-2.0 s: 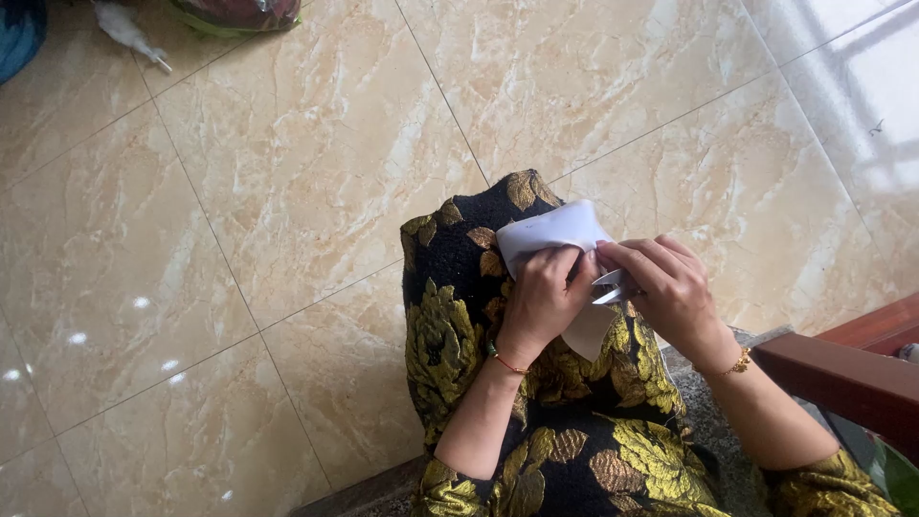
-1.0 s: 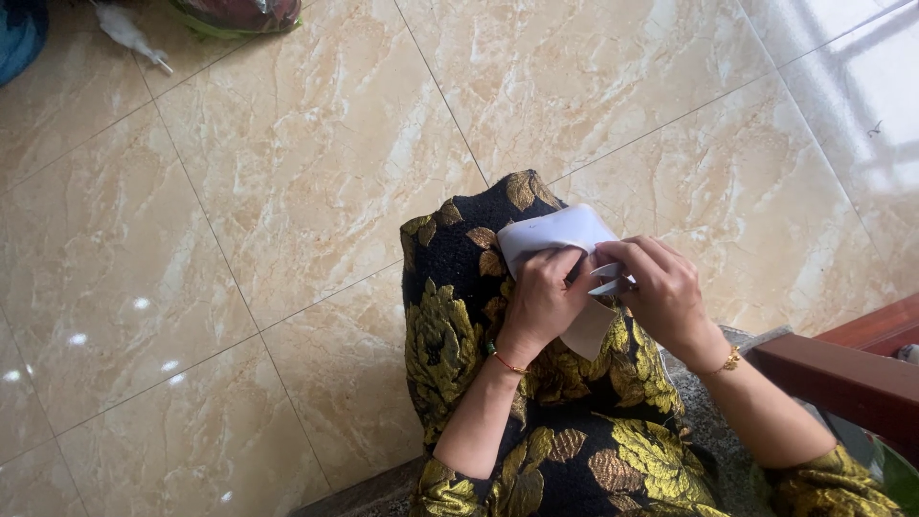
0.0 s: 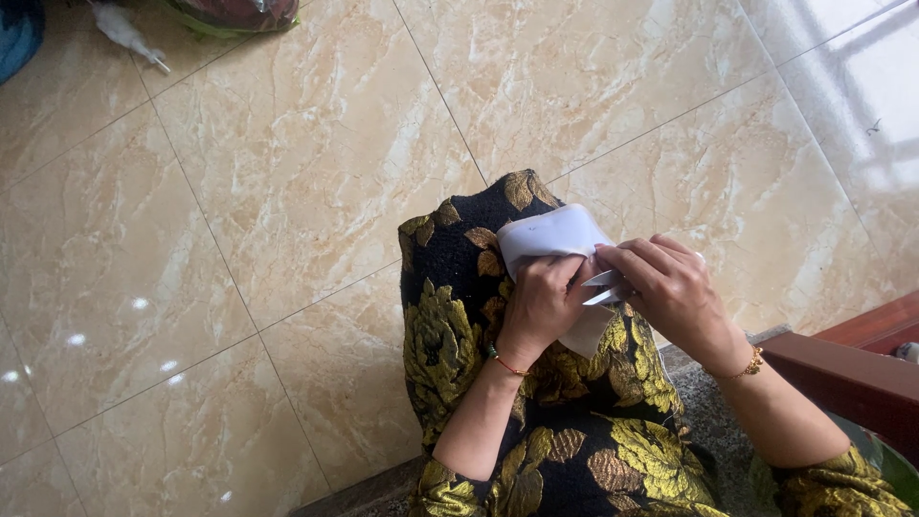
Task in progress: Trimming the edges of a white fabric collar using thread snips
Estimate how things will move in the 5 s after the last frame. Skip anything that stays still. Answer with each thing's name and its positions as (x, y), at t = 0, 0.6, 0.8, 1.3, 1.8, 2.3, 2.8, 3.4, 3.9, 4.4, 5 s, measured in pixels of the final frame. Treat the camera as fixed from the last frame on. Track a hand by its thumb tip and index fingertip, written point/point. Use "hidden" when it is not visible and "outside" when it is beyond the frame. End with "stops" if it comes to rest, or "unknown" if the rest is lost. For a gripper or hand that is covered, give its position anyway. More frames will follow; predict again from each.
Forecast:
white fabric collar: (554, 234) (556, 235) (556, 234) (553, 234) (555, 233) (559, 236) (560, 236) (560, 233) (557, 234) (557, 234) (581, 235)
metal thread snips: (610, 289) (623, 283) (614, 289) (608, 282) (633, 282) (619, 291) (624, 291) (632, 277) (611, 292) (625, 277) (660, 250)
left hand: (600, 264)/(586, 283) (606, 257)/(593, 278) (599, 259)/(587, 279) (601, 267)/(587, 279) (597, 264)/(590, 279) (602, 267)/(592, 288) (602, 266)/(590, 286) (600, 264)/(592, 287) (595, 264)/(589, 278) (597, 265)/(592, 283) (574, 252)/(577, 273)
right hand: (605, 270)/(603, 257) (598, 265)/(601, 254) (607, 264)/(600, 249) (597, 269)/(597, 253) (603, 265)/(602, 252) (610, 272)/(605, 257) (611, 271)/(610, 260) (600, 262)/(601, 256) (609, 262)/(598, 255) (593, 281)/(599, 254) (631, 240)/(618, 237)

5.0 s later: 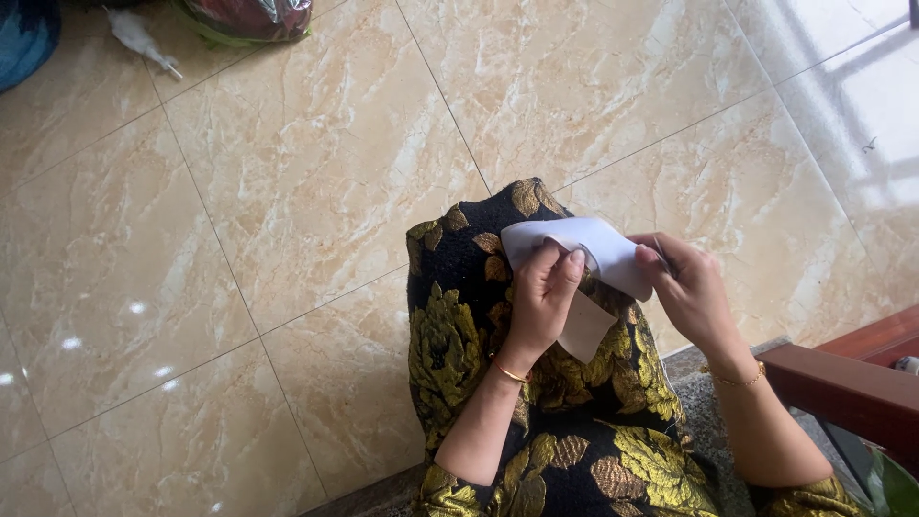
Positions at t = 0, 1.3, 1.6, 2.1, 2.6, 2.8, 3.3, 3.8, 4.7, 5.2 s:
white fabric collar: (586, 241) (581, 242) (582, 243) (590, 244) (587, 237) (587, 236) (553, 226) (552, 230) (552, 225) (544, 239)
metal thread snips: (662, 257) (654, 252) (664, 261) (678, 242) (669, 253) (676, 245) (638, 276) (627, 281) (624, 284) (600, 289)
left hand: (579, 257)/(582, 277) (584, 261)/(582, 271) (586, 257)/(584, 272) (601, 268)/(604, 273) (567, 244)/(577, 248) (585, 254)/(593, 262) (593, 255)/(594, 266) (602, 265)/(606, 264) (594, 262)/(591, 266) (581, 269)/(583, 262)
right hand: (634, 247)/(622, 244) (624, 246)/(625, 272) (626, 255)/(636, 268) (643, 230)/(645, 252) (630, 252)/(627, 263) (628, 246)/(633, 260) (605, 257)/(601, 245) (610, 272)/(606, 260) (599, 273)/(600, 263) (593, 275)/(593, 255)

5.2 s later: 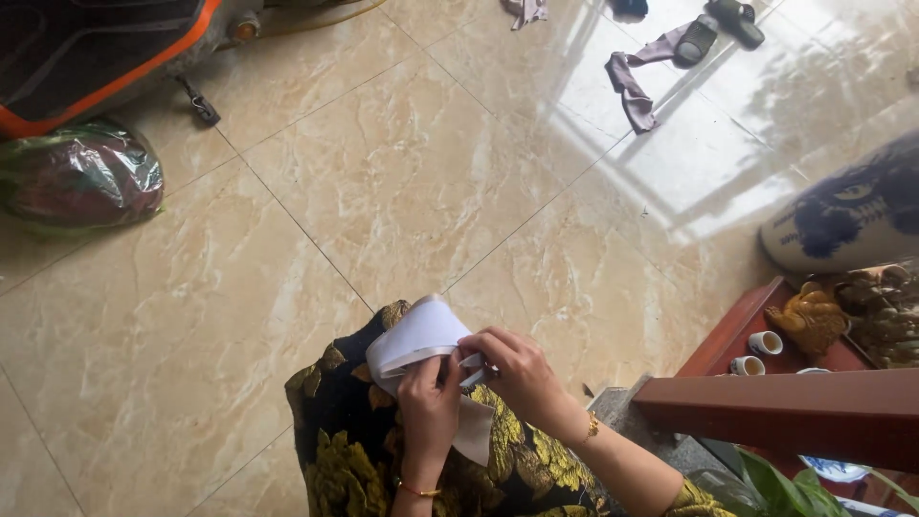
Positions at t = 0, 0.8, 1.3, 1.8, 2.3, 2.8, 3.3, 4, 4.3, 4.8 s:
white fabric collar: (419, 339) (432, 316) (434, 319) (433, 317) (432, 317) (429, 314) stops
metal thread snips: (478, 371) (513, 331) (499, 343) (514, 334) (505, 340) (507, 335) (505, 339) (505, 330) (506, 332) (486, 347)
left hand: (458, 358)/(457, 350) (462, 338)/(467, 344) (477, 339)/(476, 343) (470, 335)/(471, 341) (471, 338)/(471, 345) (471, 338)/(468, 343) (468, 335)/(470, 341) (468, 337)/(470, 345) (463, 338)/(465, 345) (462, 336)/(461, 342)
right hand: (471, 359)/(463, 343) (478, 334)/(474, 328) (483, 339)/(473, 331) (477, 332)/(476, 331) (480, 338)/(475, 333) (477, 331)/(475, 330) (478, 334)/(473, 329) (474, 333)/(470, 329) (474, 337)/(468, 328) (484, 341)/(465, 332)

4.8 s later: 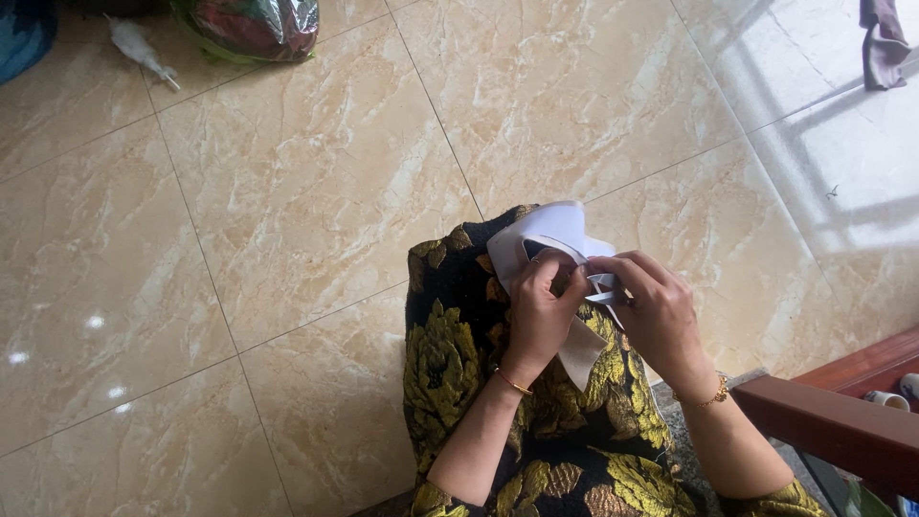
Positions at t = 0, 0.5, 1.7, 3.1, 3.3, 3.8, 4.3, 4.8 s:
metal thread snips: (605, 289) (632, 279) (627, 280) (629, 283) (632, 288) (619, 283) (634, 281) (618, 289)

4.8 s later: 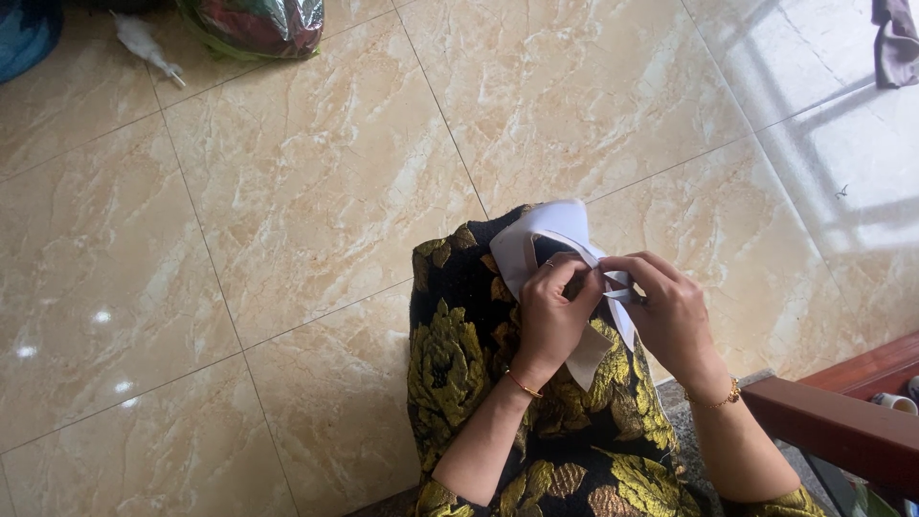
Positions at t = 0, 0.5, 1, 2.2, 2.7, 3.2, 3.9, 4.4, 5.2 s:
metal thread snips: (622, 287) (647, 281) (618, 287) (635, 283) (618, 288) (646, 283) (638, 283) (625, 289) (647, 285)
right hand: (611, 284)/(600, 265) (604, 264)/(599, 267) (605, 279)/(598, 266) (603, 270)/(597, 266) (618, 286)/(603, 270) (609, 272)/(601, 273) (606, 265)/(602, 264) (613, 281)/(603, 269) (609, 266)/(607, 267)

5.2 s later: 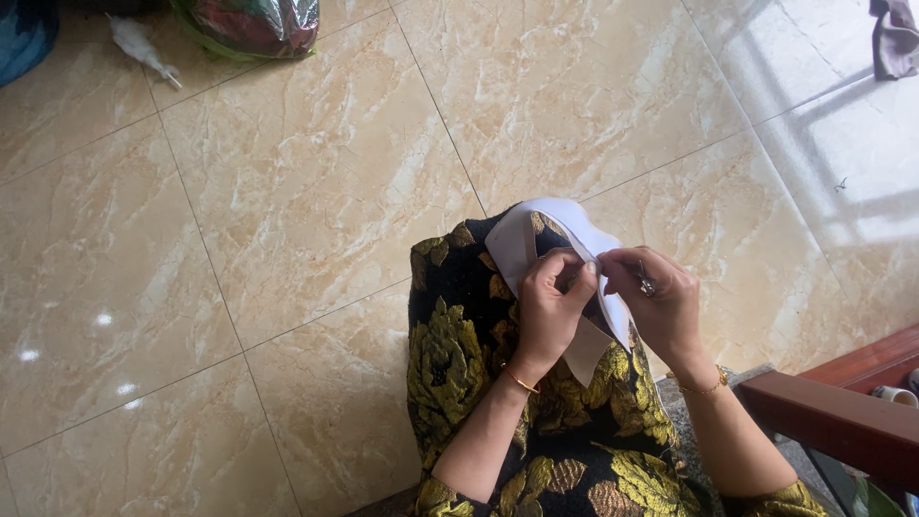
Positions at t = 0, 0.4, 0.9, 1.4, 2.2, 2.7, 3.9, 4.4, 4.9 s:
white fabric collar: (560, 221) (563, 223) (560, 223) (559, 219) (561, 221) (565, 221) (581, 276) (523, 310) (550, 292)
metal thread snips: (645, 281) (635, 286) (637, 284) (635, 283) (623, 283) (641, 287) (663, 308) (639, 276) (648, 299)
left hand: (596, 266)/(592, 277) (598, 264)/(596, 272) (597, 267)/(590, 272) (599, 268)/(597, 274) (597, 267)/(594, 275) (597, 267)/(589, 272) (603, 340)/(611, 340) (437, 259)/(428, 255) (548, 304)/(557, 299)
right hand: (607, 263)/(605, 263) (613, 269)/(608, 262) (605, 268)/(606, 270) (609, 266)/(604, 263) (609, 289)/(603, 265) (606, 268)/(603, 268) (630, 294)/(604, 269) (598, 296)/(593, 275) (593, 313)/(603, 282)

